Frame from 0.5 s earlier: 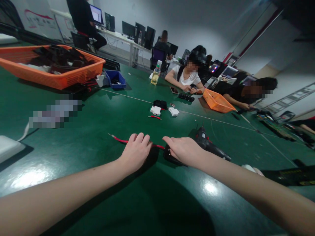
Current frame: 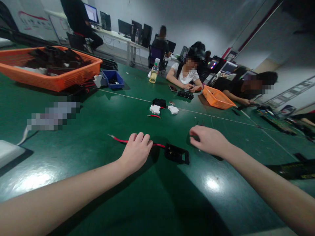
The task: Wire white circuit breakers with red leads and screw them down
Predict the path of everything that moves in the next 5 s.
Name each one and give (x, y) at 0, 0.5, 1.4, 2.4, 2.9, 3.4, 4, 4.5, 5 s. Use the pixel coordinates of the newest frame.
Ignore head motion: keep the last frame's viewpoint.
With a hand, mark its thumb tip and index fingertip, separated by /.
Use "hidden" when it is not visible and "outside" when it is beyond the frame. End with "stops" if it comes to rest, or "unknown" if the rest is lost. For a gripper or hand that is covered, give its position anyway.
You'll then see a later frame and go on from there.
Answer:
black cordless screwdriver: (202, 130) (207, 141) (261, 167) (243, 175) (241, 172) (243, 173) (243, 174) (243, 175) (253, 181)
right hand: (193, 138)/(192, 137) (204, 147)/(207, 142) (250, 154)/(223, 164) (225, 160)/(209, 170) (223, 159)/(206, 166) (224, 160)/(209, 170) (224, 160)/(210, 170) (223, 160)/(212, 172) (227, 160)/(216, 174)

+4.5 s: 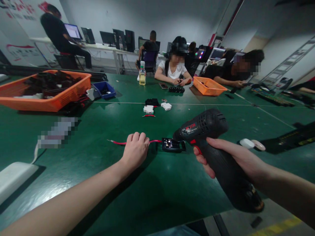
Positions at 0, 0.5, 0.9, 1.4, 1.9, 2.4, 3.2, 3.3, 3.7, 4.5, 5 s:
black cordless screwdriver: (214, 146) (209, 147) (208, 148) (208, 148) (208, 149) (220, 145) (204, 133) (203, 134) (204, 135) (207, 138) (207, 138)
left hand: (149, 143)/(147, 142) (148, 143)/(147, 143) (149, 143)/(147, 143) (149, 143)/(147, 143) (148, 142)/(146, 143) (148, 144)/(148, 141) (164, 176)/(163, 172) (168, 193)/(161, 189) (168, 196)/(158, 196) (169, 183)/(162, 185) (169, 182)/(162, 185)
right hand: (202, 138)/(196, 151) (203, 137)/(198, 151) (205, 138)/(199, 151) (204, 137)/(197, 151) (204, 138)/(198, 152) (217, 136)/(204, 149) (204, 139)/(207, 137) (205, 140)/(206, 137) unknown

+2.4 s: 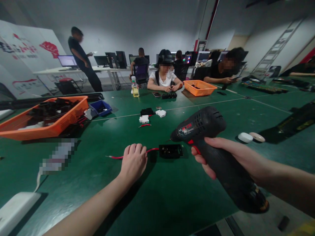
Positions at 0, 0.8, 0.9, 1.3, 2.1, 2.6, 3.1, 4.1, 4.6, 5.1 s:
black cordless screwdriver: (213, 144) (201, 134) (201, 135) (202, 136) (205, 138) stops
black socket housing: (171, 151) (171, 151) (171, 151) (171, 151) (171, 151) (171, 151) (171, 151) (170, 152) (169, 149) (153, 138)
white circuit breaker with attached red leads: (134, 154) (134, 154) (134, 154) (134, 154) (134, 154) (134, 154) (134, 154) (131, 152) (130, 152) (118, 157)
left hand: (145, 154)/(145, 151) (164, 185)/(162, 180) (170, 203)/(163, 199) (171, 206)/(161, 207) (170, 192)/(163, 195) (170, 191)/(164, 195) (165, 162)/(166, 152) (158, 157)/(162, 149) (153, 151)/(161, 147) (143, 147)/(145, 140)
right hand: (200, 137)/(193, 152) (201, 140)/(203, 137) (201, 141)/(203, 137) unknown

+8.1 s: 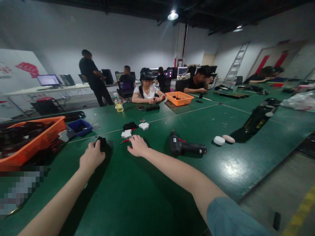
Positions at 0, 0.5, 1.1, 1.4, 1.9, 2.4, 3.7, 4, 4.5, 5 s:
short red lead wire: (126, 141) (127, 140) (126, 145) (126, 146) (127, 149) stops
left hand: (104, 150)/(100, 140) (100, 151)/(98, 140) (100, 149)/(96, 142) (99, 149)/(94, 141) (102, 150)/(97, 141) (100, 153)/(97, 141) (96, 154)/(98, 141) (94, 154)/(98, 141) (95, 153)/(93, 143) (103, 150)/(95, 143)
right hand: (128, 146)/(129, 140) (128, 146)/(129, 143) (129, 147)/(130, 148) (129, 149)/(130, 150) (125, 149)/(132, 153) (125, 150)/(132, 153) (127, 150)/(127, 149) stops

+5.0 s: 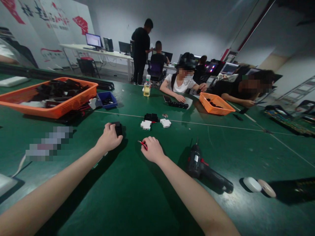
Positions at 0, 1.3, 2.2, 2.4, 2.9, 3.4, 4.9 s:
short red lead wire: (143, 144) (158, 180) stops
white circuit breaker: (146, 125) (146, 125) (146, 126) (145, 132) (143, 139) (131, 190) (142, 183)
left hand: (121, 134)/(116, 125) (123, 133)/(120, 126) (122, 133)/(122, 127) stops
right hand: (142, 146)/(143, 145) (147, 151)/(150, 151) (145, 135)/(146, 129) (143, 137)/(145, 134) (141, 143)/(145, 131) (134, 200)/(130, 176) (137, 143)/(145, 144)

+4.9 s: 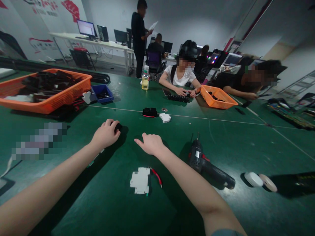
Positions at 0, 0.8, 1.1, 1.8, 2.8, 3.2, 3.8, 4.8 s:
short red lead wire: (149, 117) (149, 117) (149, 117) (147, 116) (137, 157) (149, 163) (156, 170) (159, 168)
left hand: (119, 130)/(120, 122) (119, 129)/(119, 122) (118, 129)/(119, 122) (118, 129)/(119, 122) (119, 129)/(120, 123) (120, 129)/(120, 123) (120, 127)/(120, 124) (120, 131)/(121, 128)
right hand: (134, 139)/(144, 140) (152, 124)/(156, 130) (151, 122)/(153, 122) (151, 121)/(153, 117) (150, 158)/(153, 162) (162, 172)/(159, 171) (150, 163)/(157, 163) (142, 157)/(149, 157)

